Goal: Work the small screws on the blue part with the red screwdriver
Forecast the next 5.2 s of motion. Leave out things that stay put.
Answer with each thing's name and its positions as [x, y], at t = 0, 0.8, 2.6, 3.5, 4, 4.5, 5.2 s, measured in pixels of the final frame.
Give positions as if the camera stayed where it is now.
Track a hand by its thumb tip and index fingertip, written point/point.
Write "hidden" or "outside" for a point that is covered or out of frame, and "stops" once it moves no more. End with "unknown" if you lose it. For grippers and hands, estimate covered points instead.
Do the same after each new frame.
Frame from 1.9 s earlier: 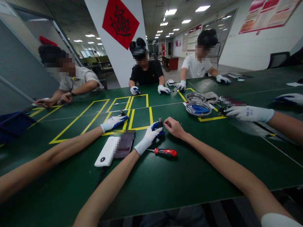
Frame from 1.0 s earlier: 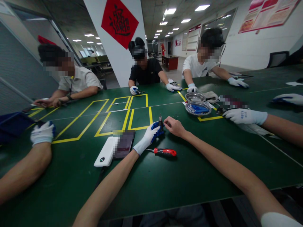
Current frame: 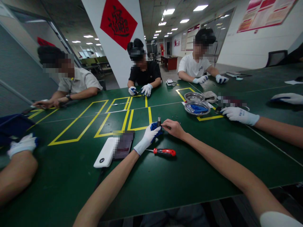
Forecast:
right hand: [164, 127]/[161, 127] [163, 126]/[162, 125] [172, 118]/[171, 117] [170, 120]/[170, 120] [170, 121]/[170, 120] [161, 125]/[161, 125] [161, 126]/[160, 127]

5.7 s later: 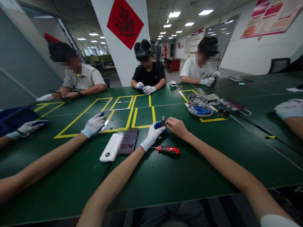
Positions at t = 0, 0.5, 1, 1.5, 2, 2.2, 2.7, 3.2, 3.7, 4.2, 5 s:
red-handled screwdriver: [166, 149] [166, 149] [166, 149] [166, 149] [178, 130] [188, 123] [188, 123] [187, 123] stops
right hand: [167, 124]/[166, 125] [167, 124]/[167, 124] [167, 126]/[164, 125] [168, 131]/[166, 127] [181, 131]/[181, 126] [191, 122]/[193, 118] [192, 123]/[195, 118] [189, 125]/[192, 119] stops

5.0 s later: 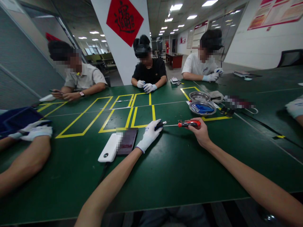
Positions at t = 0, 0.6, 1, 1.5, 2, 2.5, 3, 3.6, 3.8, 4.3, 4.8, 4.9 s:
left hand: [161, 128]/[161, 120] [161, 127]/[161, 120] [162, 130]/[163, 123] [163, 130]/[164, 124] [163, 130]/[164, 124] [163, 130]/[164, 123] [162, 131]/[163, 126] stops
right hand: [189, 126]/[192, 121] [190, 125]/[193, 119] [190, 125]/[193, 119] [192, 123]/[193, 118] [191, 125]/[193, 119] [194, 121]/[196, 117] [192, 123]/[193, 119] [192, 123]/[191, 119] [191, 123]/[194, 116] stops

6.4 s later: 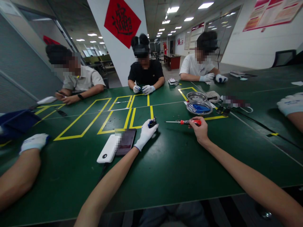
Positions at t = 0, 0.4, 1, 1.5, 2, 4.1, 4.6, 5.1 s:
red-handled screwdriver: [187, 122] [187, 124] [186, 124] [185, 124] [184, 122] [170, 156] stops
dark blue part with metal tip: [152, 124] [150, 120] [115, 124] [89, 127] [89, 127] hidden hidden hidden
dark blue part with metal tip: [220, 110] [220, 110] [220, 110] [220, 110] [220, 110] hidden [160, 132] [159, 131]

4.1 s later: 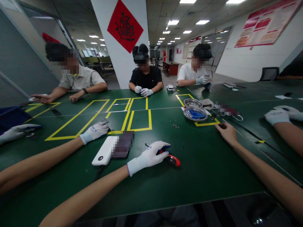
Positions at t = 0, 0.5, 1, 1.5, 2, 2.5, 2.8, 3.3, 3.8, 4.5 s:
dark blue part with metal tip: hidden [157, 135] [157, 135] [156, 127] [158, 126] [158, 126] [158, 126] [157, 124] [149, 122] [148, 121]
left hand: [168, 154]/[170, 146] [162, 140]/[160, 131] [160, 140]/[159, 129] [161, 131]/[159, 124] [163, 130]/[161, 125] [162, 129]/[160, 125] [162, 129]/[161, 125] [159, 127]/[157, 123] [153, 123]/[150, 120] [152, 122]/[148, 119]

